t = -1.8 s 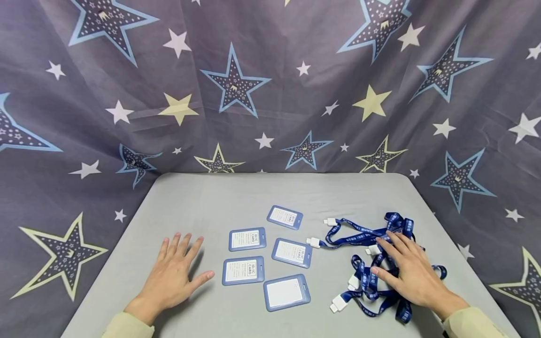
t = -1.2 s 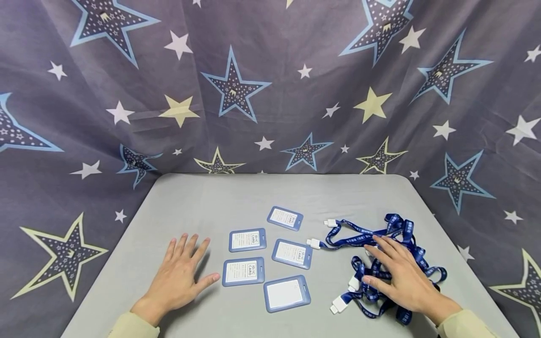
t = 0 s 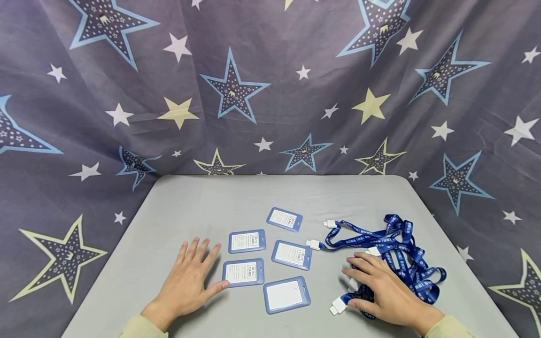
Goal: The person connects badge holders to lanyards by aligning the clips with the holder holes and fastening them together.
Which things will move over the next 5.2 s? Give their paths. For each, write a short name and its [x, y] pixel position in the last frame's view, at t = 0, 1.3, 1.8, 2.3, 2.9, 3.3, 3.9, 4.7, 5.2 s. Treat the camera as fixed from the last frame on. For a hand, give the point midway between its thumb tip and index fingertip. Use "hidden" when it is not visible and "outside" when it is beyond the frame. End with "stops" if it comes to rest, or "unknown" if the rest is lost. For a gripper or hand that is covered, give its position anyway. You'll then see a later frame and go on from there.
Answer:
blue lanyard with white clip: [369, 315] [369, 315] [337, 307] [334, 308] [333, 307] [335, 310] [333, 313] [395, 315] [397, 314]
left hand: [218, 262] [224, 265] [228, 268] [234, 271] [246, 278] [256, 283] [268, 292] [273, 296] [274, 296]
right hand: [337, 284] [328, 302] [327, 305] [326, 304] [326, 301] [325, 301] [324, 301] stops

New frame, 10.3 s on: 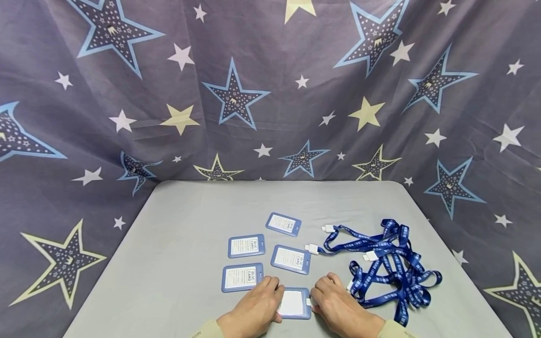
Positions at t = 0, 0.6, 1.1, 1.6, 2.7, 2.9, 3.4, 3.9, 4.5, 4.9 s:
blue lanyard with white clip: [379, 300] [379, 299] [382, 298] [378, 294] [381, 301] [381, 302] [345, 313] stops
blue lanyard with white clip: [356, 269] [356, 269] [356, 269] [356, 269] [356, 269] [356, 269] hidden hidden [349, 287] [351, 289]
left hand: [278, 301] [277, 302] [276, 303] [276, 303] [277, 302] [277, 299] [272, 292] [267, 288] [262, 285] [260, 284]
right hand: [306, 301] [306, 302] [306, 302] [305, 304] [305, 302] [305, 296] [321, 276] [330, 276] [335, 286] [342, 287]

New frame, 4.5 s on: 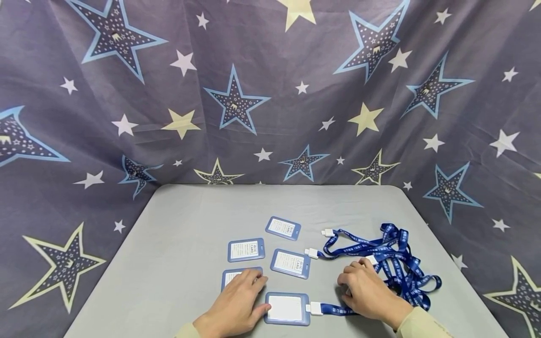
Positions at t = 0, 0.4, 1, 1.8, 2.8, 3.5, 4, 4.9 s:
blue lanyard with white clip: [349, 291] [350, 293] [350, 293] [340, 289] [383, 282] [382, 282] [380, 282] [377, 285]
blue badge holder with printed card: [231, 278] [231, 278] [231, 278] [231, 278] [246, 283] stops
left hand: [262, 289] [260, 288] [257, 286] [252, 284] [244, 282] [242, 280] stops
right hand: [335, 290] [342, 291] [342, 289] [336, 288] [320, 282] [313, 283] [310, 282] [305, 283]

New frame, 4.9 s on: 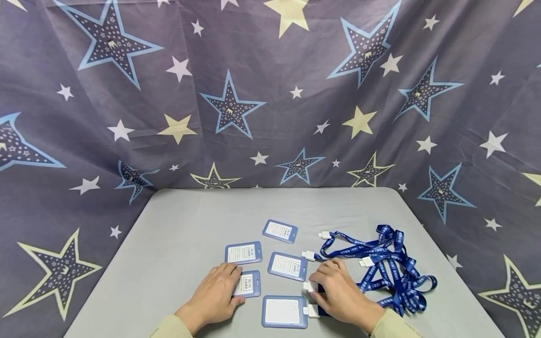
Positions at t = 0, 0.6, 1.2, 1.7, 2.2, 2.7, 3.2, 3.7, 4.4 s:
blue lanyard with white clip: [373, 285] [371, 286] [369, 287] [367, 288] [365, 289] [362, 287] [358, 286] [354, 284] [348, 281]
right hand: [302, 286] [300, 285] [296, 285] [294, 285] [292, 285] [288, 283] [283, 282] [279, 281] [274, 282]

